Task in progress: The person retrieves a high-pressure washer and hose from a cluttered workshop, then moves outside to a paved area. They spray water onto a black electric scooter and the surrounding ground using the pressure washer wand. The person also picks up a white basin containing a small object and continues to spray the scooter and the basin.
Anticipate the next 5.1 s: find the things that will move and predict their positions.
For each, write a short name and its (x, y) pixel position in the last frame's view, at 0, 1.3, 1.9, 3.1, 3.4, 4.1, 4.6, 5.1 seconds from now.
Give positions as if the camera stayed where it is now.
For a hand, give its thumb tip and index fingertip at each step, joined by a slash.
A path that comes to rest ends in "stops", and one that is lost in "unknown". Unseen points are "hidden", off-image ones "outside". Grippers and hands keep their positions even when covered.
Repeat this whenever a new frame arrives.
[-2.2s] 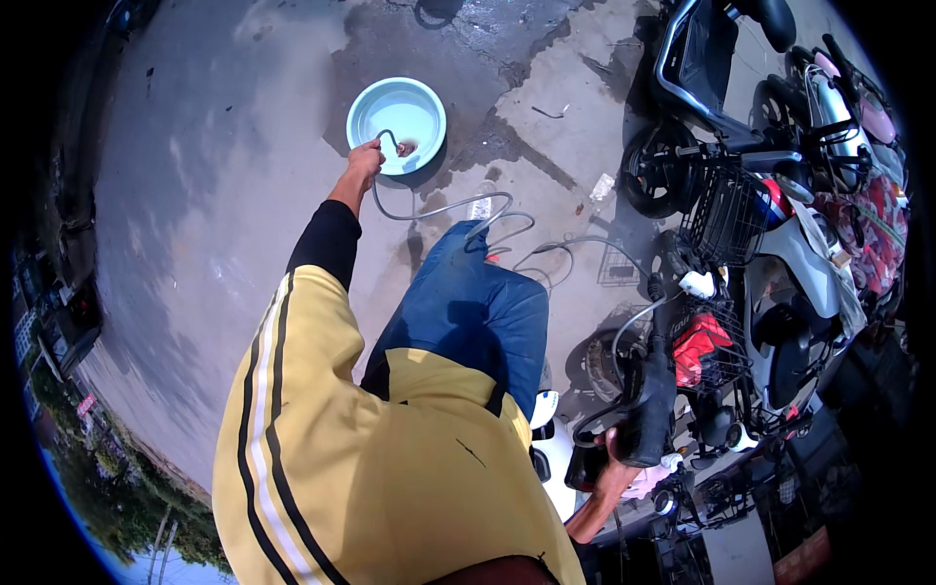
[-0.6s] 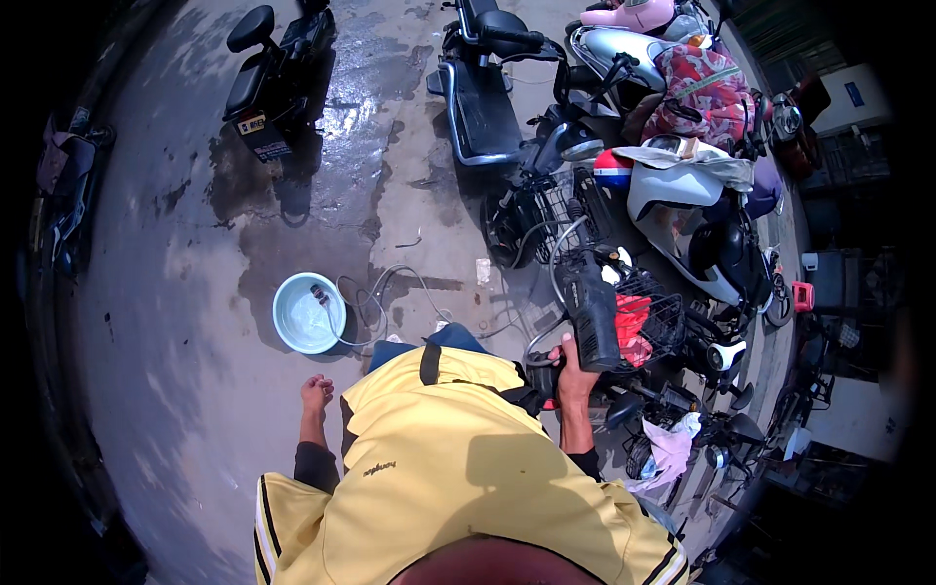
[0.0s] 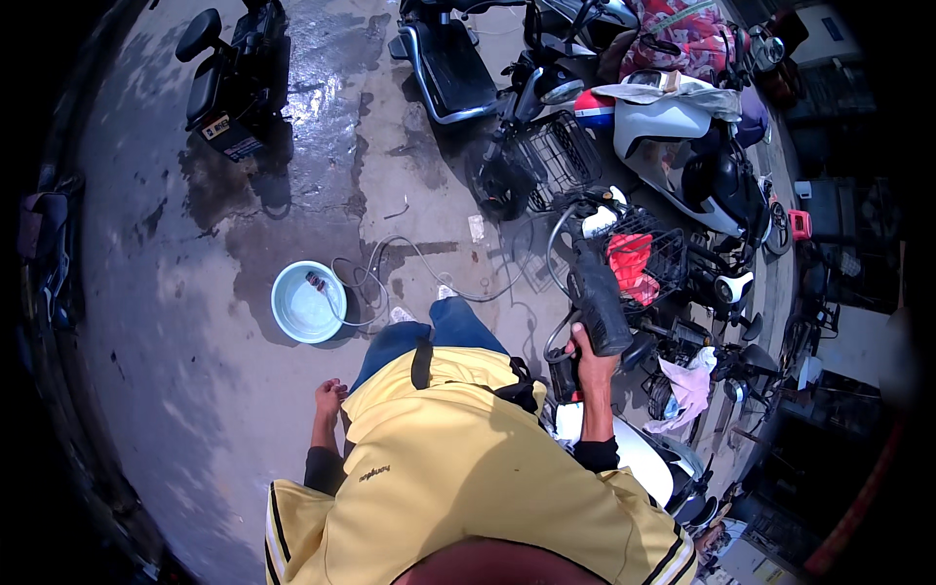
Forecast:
black cordless pressure washer gun: (597, 297) (515, 183) (459, 124) (511, 187) (534, 209) (551, 180) (528, 171) (517, 154)
gray hose with filter end: (395, 240) (395, 240) (395, 240) (395, 240) (372, 194) (375, 207) (364, 219) (364, 219)
left hand: (337, 385)/(338, 380) (316, 356)/(311, 348) (359, 437)/(359, 435) (385, 223)/(378, 214) (475, 159)/(468, 165) (452, 184)/(436, 175) (334, 344)/(334, 345) (382, 375)/(388, 378)
right hand: (578, 323)/(578, 325) (508, 216)/(521, 213) (459, 166)/(468, 148) (508, 221)/(510, 221) (531, 246)/(534, 247) (541, 215)/(542, 220) (526, 207)/(538, 189) (519, 191)/(539, 176)

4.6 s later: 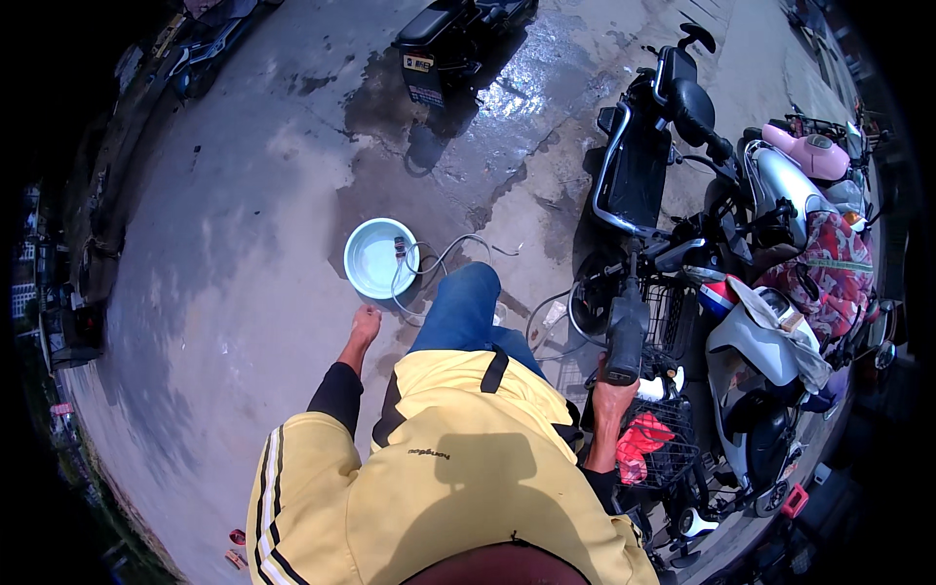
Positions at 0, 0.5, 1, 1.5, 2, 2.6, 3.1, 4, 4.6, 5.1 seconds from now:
black cordless pressure washer gun: (627, 329) (632, 303) (602, 261) (619, 206) (630, 125) (613, 126) (562, 129) (504, 135) (531, 141) (566, 133)
left hand: (375, 311)/(374, 310) (389, 364)/(390, 369) (372, 252)/(375, 258) (354, 243)/(357, 249) (365, 211)/(369, 216) (368, 119)/(369, 122) (351, 87)/(350, 90) (356, 64)/(357, 69) (366, 69)/(366, 73) (361, 81)/(361, 85)
right hand: (601, 355)/(622, 348) (608, 334)/(632, 334) (580, 271)/(594, 282) (595, 208)/(602, 209) (613, 138)/(619, 137) (587, 127)/(588, 134) (534, 123)/(531, 133) (470, 122)/(471, 139) (497, 135)/(511, 150) (537, 121)/(537, 136)

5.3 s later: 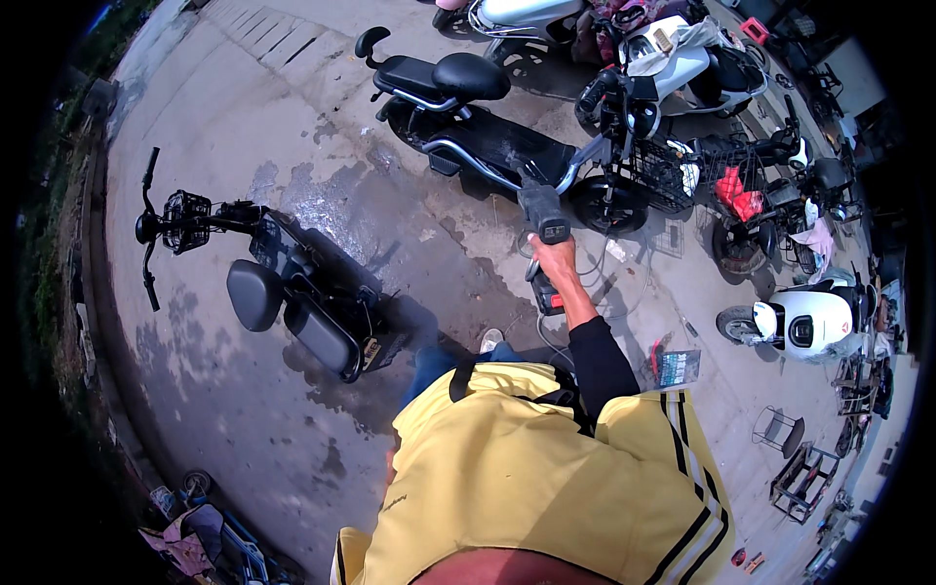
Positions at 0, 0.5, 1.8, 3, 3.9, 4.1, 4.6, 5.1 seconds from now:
black cordless pressure washer gun: (543, 209) (531, 233) (475, 249) (557, 261) (489, 380) (468, 425) (604, 398) (621, 486)
left hand: (401, 434)/(403, 434) (408, 437)/(409, 437) (404, 444)/(404, 445) (385, 432)/(382, 438) (389, 445)/(391, 442) (376, 446)/(377, 441) (376, 508)/(376, 504) (406, 491)/(404, 485)
right hand: (531, 237)/(536, 244) (527, 263)/(538, 259) (487, 279)/(497, 253) (544, 286)/(553, 287) (500, 409)/(504, 386) (487, 449)/(490, 413) (577, 417)/(582, 418) (597, 498)/(605, 493)

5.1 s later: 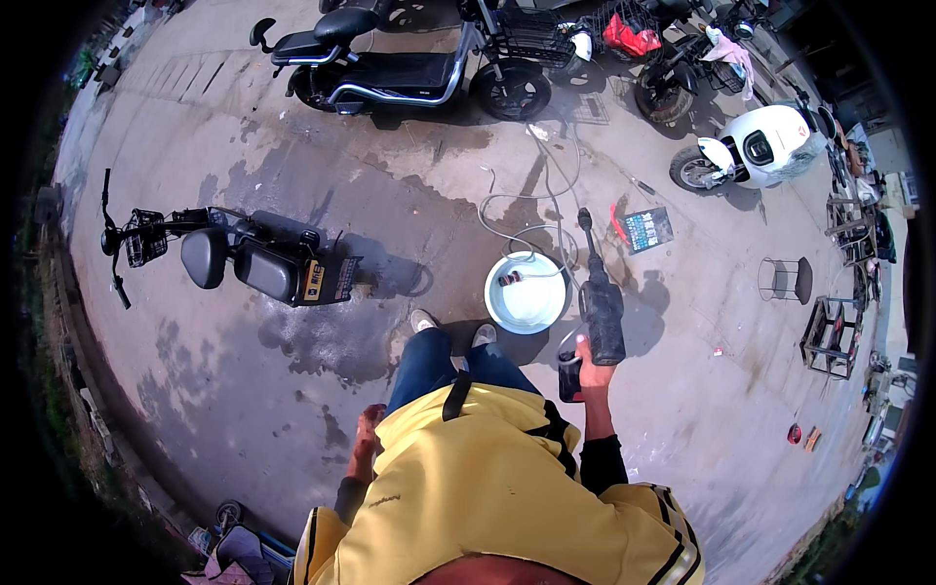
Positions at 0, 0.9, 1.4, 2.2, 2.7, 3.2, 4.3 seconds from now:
black cordless pressure washer gun: (601, 312) (706, 437) (652, 376) (439, 376) (341, 423) (291, 419) (332, 421)
left hand: (383, 410)/(382, 407) (390, 384)/(391, 385) (418, 336)/(420, 332) (422, 480)/(425, 476) (377, 468)/(380, 466) (415, 500)/(416, 500) (383, 499)/(385, 496)
right hand: (578, 335)/(588, 328) (675, 448)/(679, 451) (622, 403)/(632, 392) (466, 411)/(456, 378) (367, 453)/(358, 436) (318, 445)/(307, 428) (346, 452)/(352, 434)

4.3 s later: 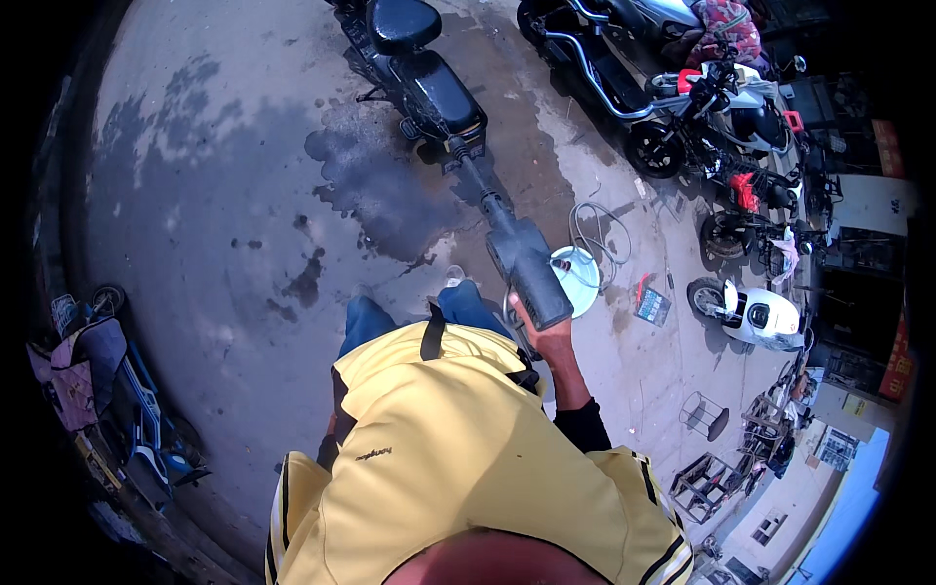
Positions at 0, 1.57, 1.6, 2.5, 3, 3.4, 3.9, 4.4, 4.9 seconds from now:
black cordless pressure washer gun: (522, 263) (466, 316) (464, 313) (359, 234) (330, 87) (348, 23) outside outside outside
left hand: (343, 378)/(345, 377) (270, 334)/(273, 331) (273, 335)/(276, 332) (264, 366)/(267, 365) (258, 335)/(261, 335) (238, 294)/(241, 293) (227, 230)/(229, 229) (208, 185)/(211, 187) (205, 145)/(208, 147)
right hand: (513, 302)/(526, 289) (453, 343)/(473, 328) (451, 343)/(472, 326) (347, 277)/(370, 260) (311, 137)/(331, 135) (317, 64)/(334, 57) (293, 20)/(308, 15) outside outside

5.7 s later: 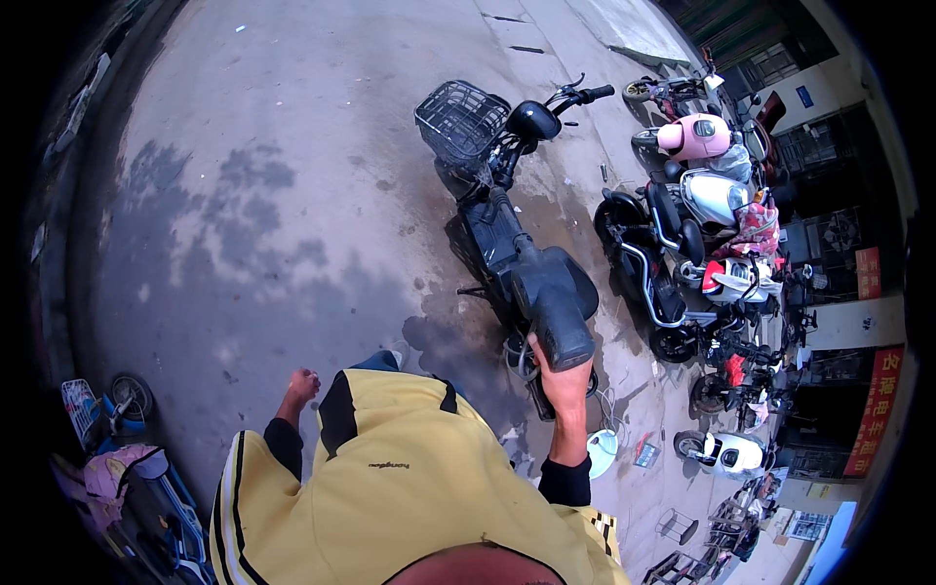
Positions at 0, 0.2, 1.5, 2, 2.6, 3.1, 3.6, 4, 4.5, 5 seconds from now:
black cordless pressure washer gun: (550, 304) (562, 307) (568, 371) (520, 346) (500, 377) (481, 413) (476, 448) (468, 467) (512, 503) (561, 525)
left hand: (313, 375)/(316, 375) (310, 391)/(312, 392) (310, 376)/(310, 378) (314, 360)/(316, 362) (289, 358)/(288, 359) (313, 338)/(313, 339) (303, 367)/(302, 364) (311, 396)/(308, 395) (342, 399)/(340, 396) (452, 449)/(447, 445)
right hand: (531, 337)/(540, 336) (547, 339)/(556, 338) (539, 396)/(546, 394) (507, 373)/(516, 369) (484, 394)/(496, 394) (467, 430)/(479, 428) (456, 456)/(463, 455) (451, 480)/(462, 477) (497, 516)/(507, 511) (556, 538)/(561, 531)

